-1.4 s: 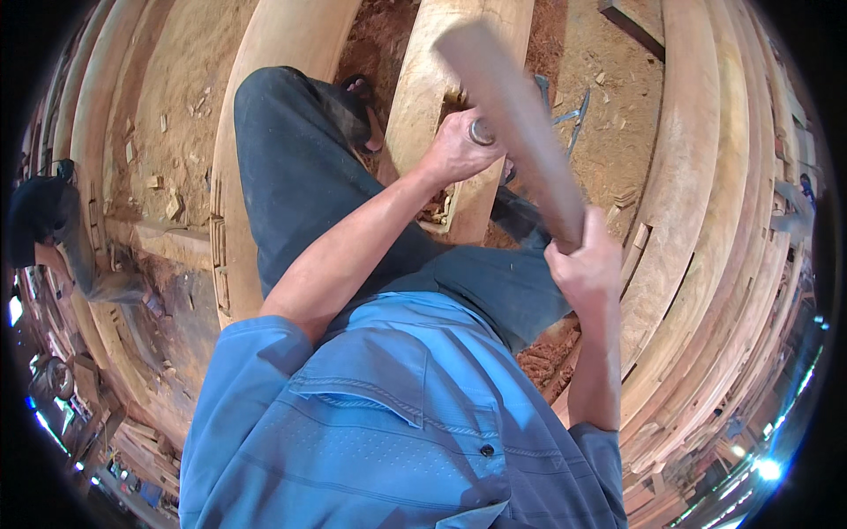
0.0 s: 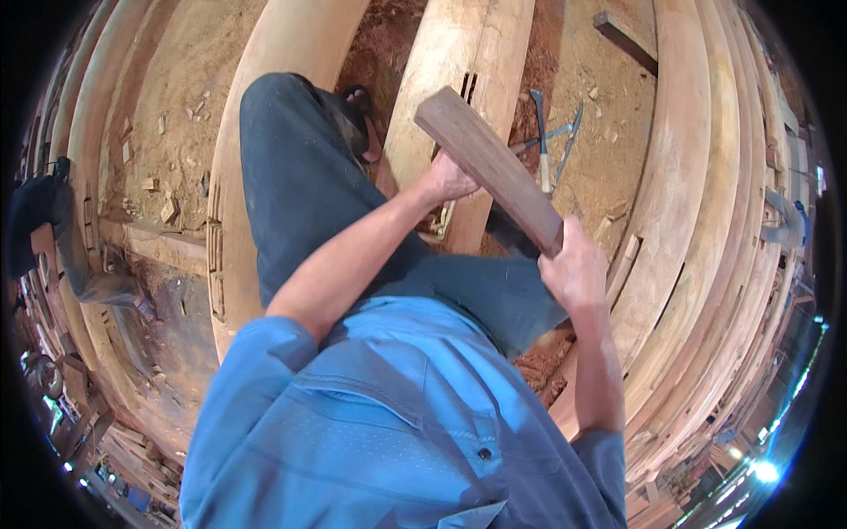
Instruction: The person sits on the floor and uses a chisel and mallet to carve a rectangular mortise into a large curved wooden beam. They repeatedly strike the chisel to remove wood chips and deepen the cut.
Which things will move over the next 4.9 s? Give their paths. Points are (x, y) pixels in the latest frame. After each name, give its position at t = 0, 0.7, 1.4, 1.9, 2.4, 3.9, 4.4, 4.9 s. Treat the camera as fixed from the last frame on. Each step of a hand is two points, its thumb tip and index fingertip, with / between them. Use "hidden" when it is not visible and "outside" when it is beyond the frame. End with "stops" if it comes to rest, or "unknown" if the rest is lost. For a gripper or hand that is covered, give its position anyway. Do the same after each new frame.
wooden-handled chisel: hidden (484, 138) (482, 136) (440, 114) (495, 126) (492, 121) (481, 123) (479, 115)
long dark wooden mallet: (492, 169) (673, 128) (704, 134) (512, 159) (633, 116) (645, 107) (728, 152) (670, 145)
left hand: (494, 152)/(494, 137) (508, 147)/(491, 145) (504, 150)/(491, 148) (471, 127)/(464, 130) (513, 135)/(502, 132) (512, 131)/(500, 130) stops
right hand: (547, 252)/(564, 225) (614, 232)/(640, 204) (597, 206)/(620, 195) (546, 251)/(563, 228) (597, 234)/(616, 213) (601, 210)/(621, 179) (649, 178)/(672, 152) (614, 192)/(641, 164)

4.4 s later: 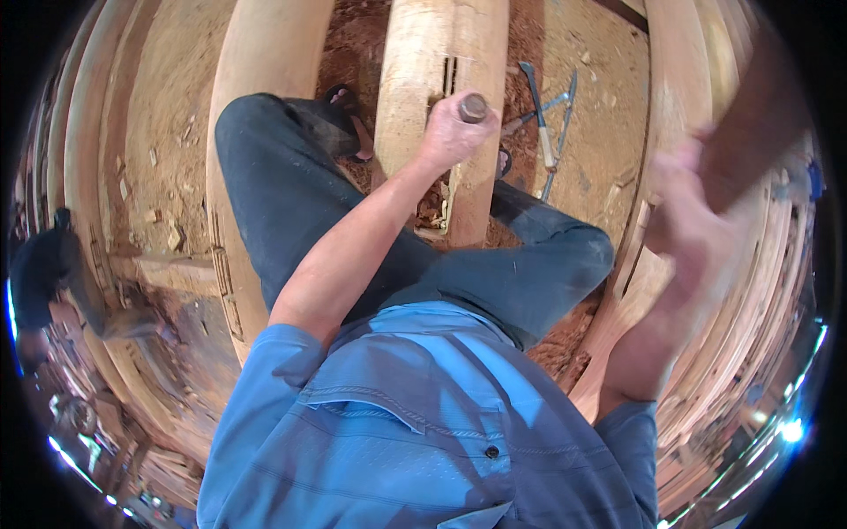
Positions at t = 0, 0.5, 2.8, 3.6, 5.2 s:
wooden-handled chisel: (472, 108) (469, 101) (490, 66) (488, 70) (477, 75)
long dark wooden mallet: (748, 132) (683, 124) hidden hidden (775, 153)
left hand: (499, 115)/(492, 115) (505, 120)/(488, 117) (505, 74)/(498, 80) (509, 78)/(500, 83) (494, 85)/(484, 82)
right hand: (661, 165)/(685, 132) (621, 182)/(650, 147) unknown

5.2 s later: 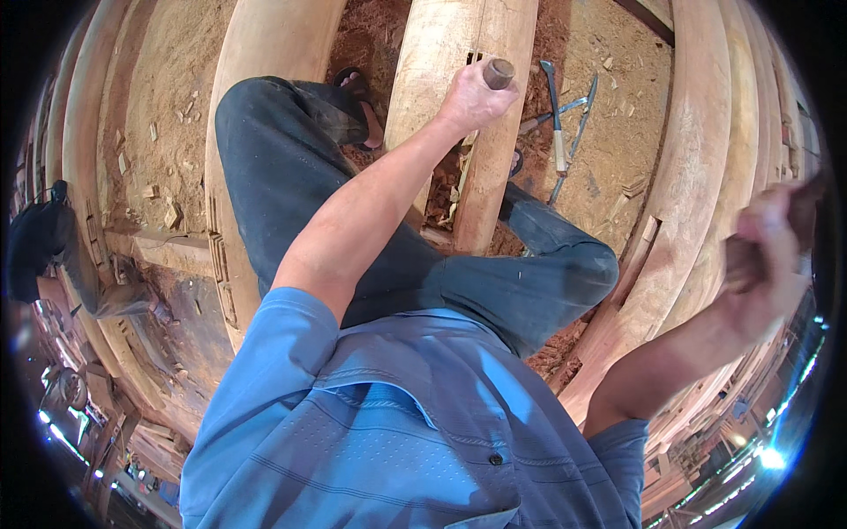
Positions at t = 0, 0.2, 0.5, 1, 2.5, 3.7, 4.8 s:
wooden-handled chisel: (496, 74) (492, 72) (490, 78) (439, 83) (495, 66) (494, 69) (499, 65)
long dark wooden mallet: (798, 218) (780, 153) (540, 88) (588, 131) (774, 127) (652, 134) (791, 144)
left hand: (513, 87)/(503, 81) (511, 87)/(502, 83) (510, 92)/(501, 91) (471, 76)/(457, 91) (512, 78)/(506, 77) (513, 77)/(504, 76) (519, 81)/(514, 75)
right hand: (773, 193)/(771, 193) (768, 117)/(759, 108) (584, 191)/(594, 167) (570, 243)/(582, 224) (751, 84)/(745, 76) (613, 228)/(628, 207) (724, 128)/(724, 132)

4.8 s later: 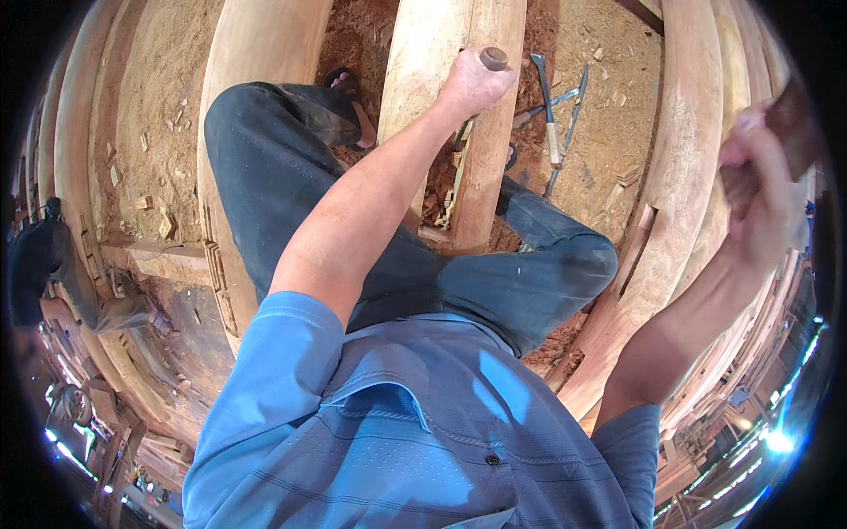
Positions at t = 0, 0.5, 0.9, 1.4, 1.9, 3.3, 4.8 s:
wooden-handled chisel: (492, 61) (488, 93) (460, 184) (502, 65) (501, 72) (483, 110) (471, 106)
long dark wooden mallet: (787, 135) (560, 140) (563, 190) (585, 152) (785, 140) (780, 185) (512, 96)
left hand: (513, 76)/(507, 70) (504, 109)/(494, 107) (490, 185)/(474, 180) (533, 70)/(511, 82) (524, 82)/(510, 88) (510, 117)/(496, 122) (500, 117)/(504, 98)
right hand: (722, 120)/(722, 124) (569, 244)/(582, 228) (548, 277)/(557, 268) (569, 266)/(582, 254) (714, 119)/(710, 117) (686, 215)/(717, 188) (580, 218)/(596, 198)

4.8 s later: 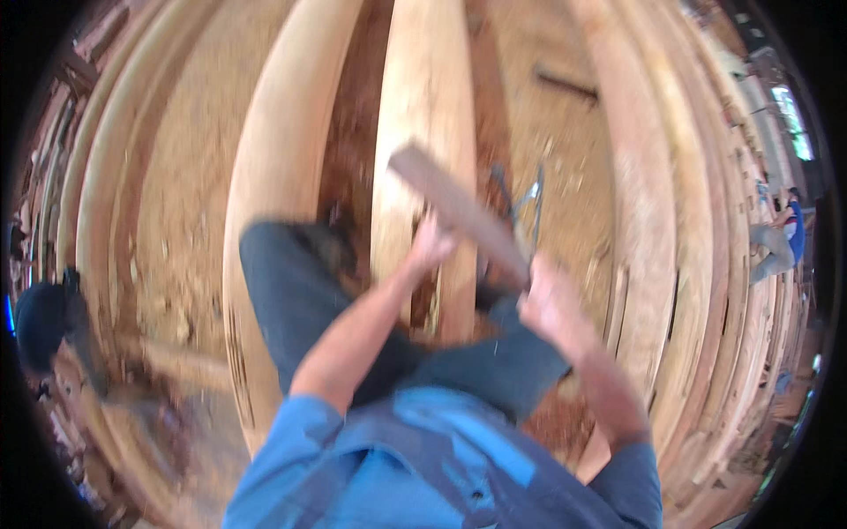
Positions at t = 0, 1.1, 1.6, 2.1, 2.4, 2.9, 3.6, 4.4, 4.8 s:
wooden-handled chisel: (439, 225) (368, 271) (397, 221) (386, 267) (389, 252) (382, 260) (388, 280) (400, 213) (403, 198)
long dark wooden mallet: (463, 212) (496, 273) (555, 286) (547, 292) (543, 290) (542, 293) (538, 293) (536, 294) (653, 267)
left hand: (462, 230)/(463, 213) (395, 256)/(389, 265) (422, 212)/(417, 222) (409, 255)/(402, 262) (411, 239)/(405, 248) (405, 248)/(400, 256) (412, 266)/(405, 273) (422, 209)/(414, 217) (425, 200)/(416, 205)
right hand: (532, 291)/(542, 272) (505, 346)/(516, 332) (536, 367)/(546, 356) (535, 367)/(545, 360) (536, 366)/(546, 357) (537, 366)/(546, 359) (537, 366)/(546, 358) (534, 365)/(546, 354) (602, 283)/(608, 259)

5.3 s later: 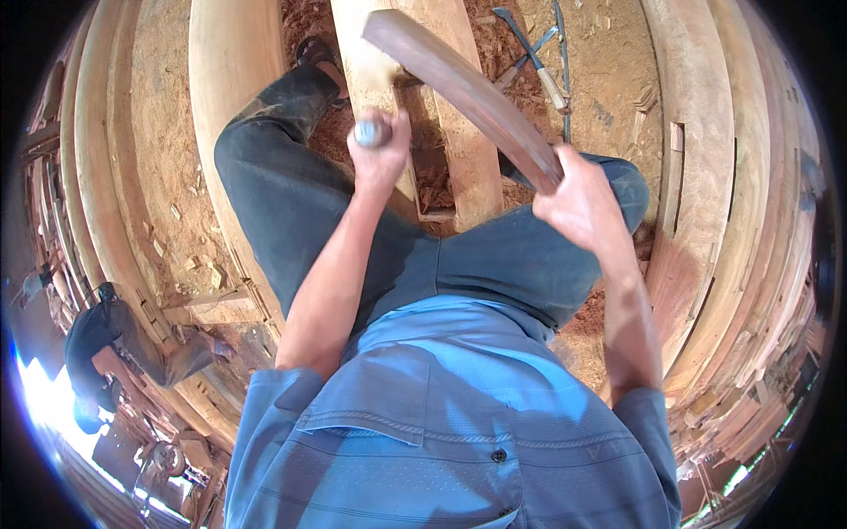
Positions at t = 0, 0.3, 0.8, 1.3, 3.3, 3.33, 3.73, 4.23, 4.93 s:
wooden-handled chisel: (373, 132) (354, 102) (382, 65) (383, 50) (378, 58) (378, 58) (375, 100) (350, 126) (386, 176)
long dark wooden mallet: (466, 93) (607, 111) (736, 74) (546, 33) (558, 50) (590, 34) (426, 82) (537, 118) (573, 139)
left hand: (404, 112)/(395, 120) (391, 78)/(385, 94) (407, 52)/(400, 63) (410, 49)/(409, 62) (407, 58)/(403, 69) (405, 57)/(401, 69) (401, 86)/(404, 85) (382, 101)/(375, 115) (413, 145)/(402, 157)
right hand: (546, 194)/(555, 166) (582, 210)/(601, 185) (695, 68)/(699, 28) (544, 101)/(556, 70) (546, 106)/(560, 76) (548, 81)/(565, 55) (541, 153)/(540, 127) (563, 235)/(575, 211) (582, 247)/(590, 229)

